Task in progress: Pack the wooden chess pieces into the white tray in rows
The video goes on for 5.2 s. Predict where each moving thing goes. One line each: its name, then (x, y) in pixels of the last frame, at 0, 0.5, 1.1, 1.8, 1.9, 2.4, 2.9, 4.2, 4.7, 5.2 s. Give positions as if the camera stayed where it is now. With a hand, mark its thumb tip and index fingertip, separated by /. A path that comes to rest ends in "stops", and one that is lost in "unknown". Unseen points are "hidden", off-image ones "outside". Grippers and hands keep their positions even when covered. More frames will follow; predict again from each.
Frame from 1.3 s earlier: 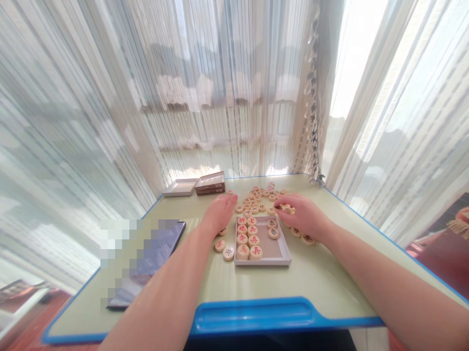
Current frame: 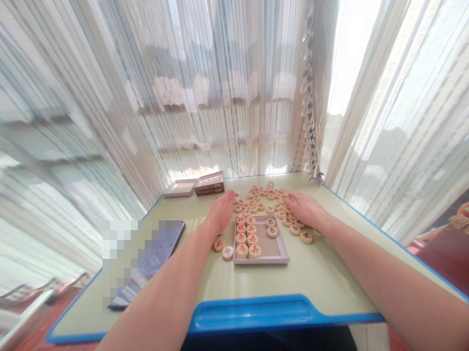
round wooden chess piece with black character: hidden hidden (245, 196) (251, 196) (250, 193) (253, 187) (268, 209) (271, 221) stops
left hand: (232, 191)/(239, 196) (222, 186)/(229, 196) (224, 186)/(230, 197) (226, 186)/(232, 200) (227, 187)/(232, 200) (227, 186)/(231, 200) (227, 186)/(230, 200) (235, 193)/(233, 206) (237, 196)/(232, 210) (238, 198)/(233, 211)
right hand: (287, 199)/(288, 197) (256, 197)/(253, 196) (245, 192)/(240, 193) (252, 196)/(249, 195) (252, 196)/(247, 193) (252, 190)/(249, 186) (268, 212)/(262, 204) (273, 220)/(270, 219) (276, 232)/(270, 233) (276, 231)/(272, 233)

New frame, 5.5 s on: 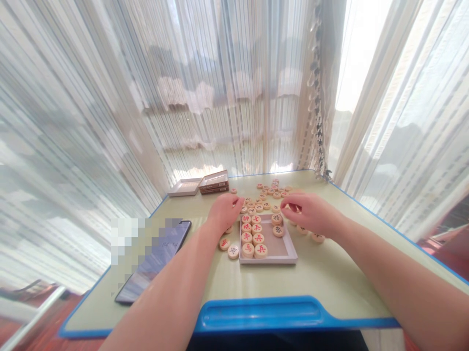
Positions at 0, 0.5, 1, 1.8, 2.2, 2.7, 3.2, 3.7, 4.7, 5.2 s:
right hand: (286, 210)/(282, 211) (293, 198)/(296, 196) (293, 200)/(295, 196) (292, 200)/(295, 196) (292, 200)/(295, 195) (289, 200)/(286, 195) (290, 202)/(287, 204) (291, 202)/(289, 204) stops

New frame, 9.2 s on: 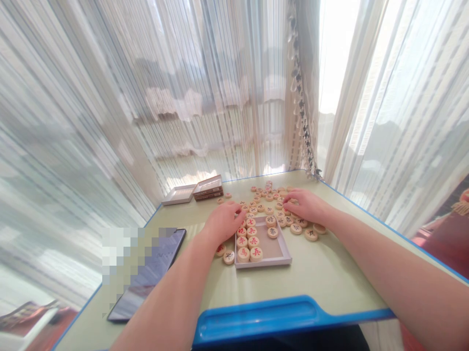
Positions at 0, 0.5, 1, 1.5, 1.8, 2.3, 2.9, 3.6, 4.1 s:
left hand: (245, 211)/(240, 219) (245, 211)/(241, 219) (245, 212)/(240, 219) (246, 212)/(241, 219) (245, 212)/(241, 219) (246, 212)/(241, 219) (246, 210)/(239, 220) (245, 208)/(238, 221) (235, 199)/(237, 210)
right hand: (286, 204)/(285, 205) (285, 204)/(284, 205) (285, 204)/(284, 205) (285, 204)/(284, 206) (286, 204)/(284, 206) (286, 204)/(284, 205) (294, 198)/(288, 200) (294, 198)/(291, 196) (283, 202)/(278, 204)

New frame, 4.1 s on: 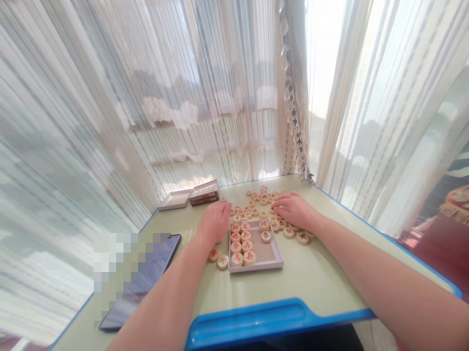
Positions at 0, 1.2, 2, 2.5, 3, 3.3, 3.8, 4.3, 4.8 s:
round wooden chess piece with black character: hidden hidden hidden (227, 208) (239, 206) (246, 210) (256, 212) (261, 216) (267, 232)
left hand: (229, 204)/(231, 215) (228, 202)/(233, 213) (227, 213)/(227, 220) (224, 214)/(226, 209) (240, 208)/(237, 202) (246, 214)/(244, 208) (255, 217)/(253, 210) (244, 205)/(244, 211) (228, 200)/(230, 207)
right hand: (276, 206)/(272, 208) (280, 208)/(276, 209) (280, 209)/(276, 210) (277, 209)/(274, 211) (265, 214)/(258, 207) (262, 216)/(257, 208) (260, 221)/(253, 209) (262, 222)/(259, 215) (269, 237)/(267, 230)

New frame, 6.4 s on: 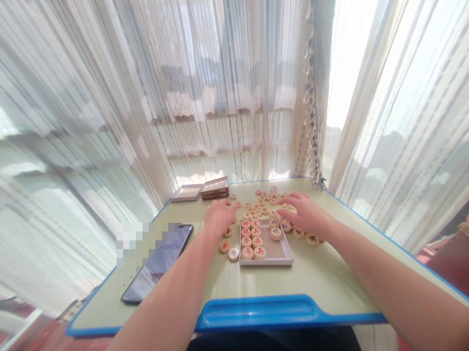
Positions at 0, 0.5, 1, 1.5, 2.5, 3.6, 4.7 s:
left hand: (236, 206)/(233, 207) (239, 214)/(233, 211) (236, 213)/(232, 212) (234, 213)/(233, 214) (239, 216)/(234, 215) (233, 215)/(240, 214) (237, 215)/(240, 218)

